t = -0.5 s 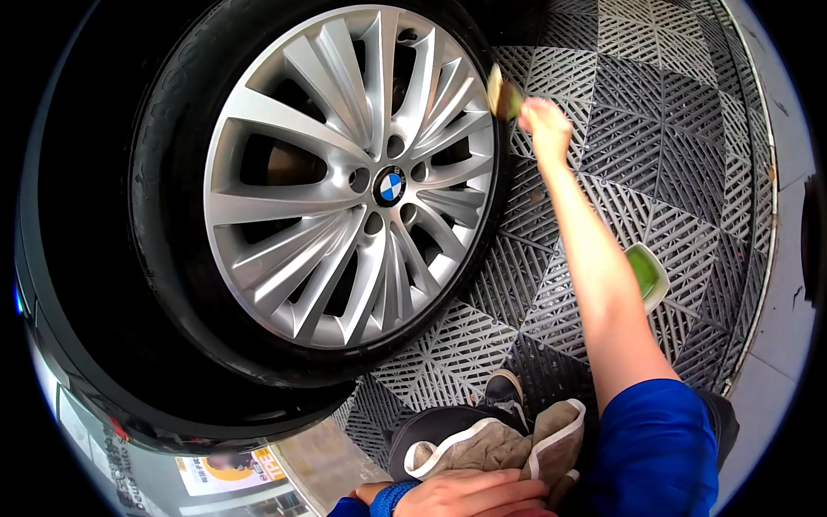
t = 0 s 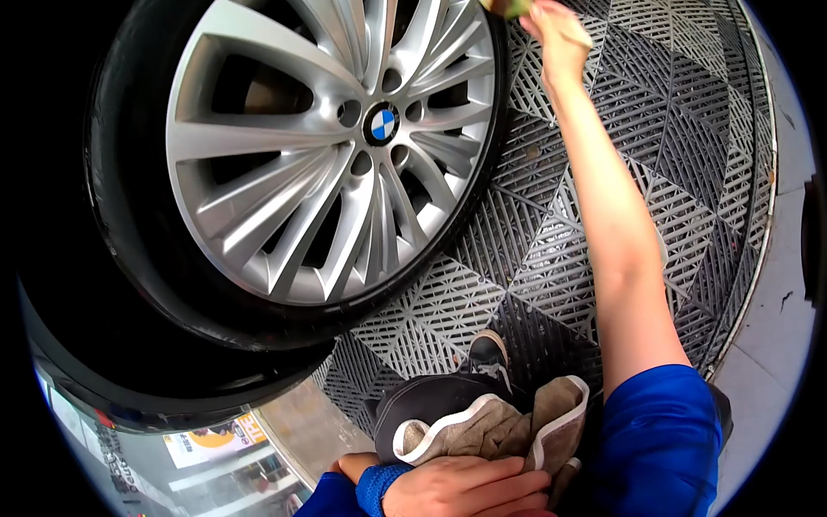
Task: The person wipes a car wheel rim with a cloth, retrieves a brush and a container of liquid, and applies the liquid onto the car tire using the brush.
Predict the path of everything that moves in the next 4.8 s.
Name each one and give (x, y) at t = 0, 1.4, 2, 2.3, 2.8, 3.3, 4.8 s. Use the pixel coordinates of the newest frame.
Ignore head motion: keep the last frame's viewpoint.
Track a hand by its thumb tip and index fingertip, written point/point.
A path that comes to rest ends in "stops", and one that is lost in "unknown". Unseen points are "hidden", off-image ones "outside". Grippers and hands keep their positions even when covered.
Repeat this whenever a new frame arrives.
wooden-handled paint brush: (516, 8) (410, 288) (343, 334) (191, 216) outside (221, 313) (226, 364)
brown cloth with white trim: (498, 427) (483, 447) (461, 456) (464, 451) (481, 453) (441, 458) (462, 466)
left hand: (502, 514)/(535, 496) outside/(521, 513) outside outside/(510, 498) outside/(520, 491) outside/(513, 516) outside
right hand: (537, 7)/(538, 2) (422, 269)/(420, 269) (363, 347)/(346, 342) (202, 218)/(202, 197) outside (246, 333)/(240, 328) (254, 366)/(252, 354)

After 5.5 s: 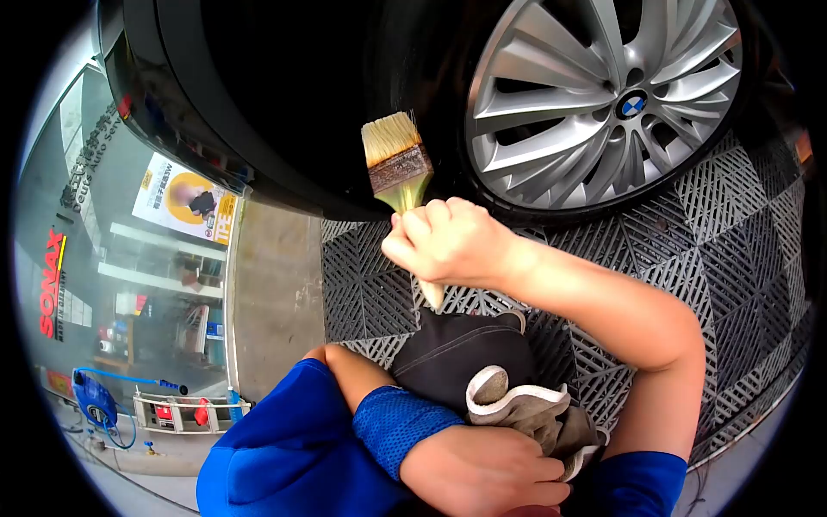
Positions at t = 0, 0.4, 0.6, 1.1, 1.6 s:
wooden-handled paint brush: (406, 191) (508, 247) (575, 249) outside (768, 97)
brown cloth with white trim: (532, 414) (544, 428) (544, 429) (614, 402) (641, 372)
left hand: outside/(522, 507) outside outside (592, 491)/(601, 477) (639, 421)/(631, 408)
right hand: (408, 229)/(417, 233) (510, 277)/(512, 275) (564, 271)/(565, 265) outside (782, 111)/(770, 106)

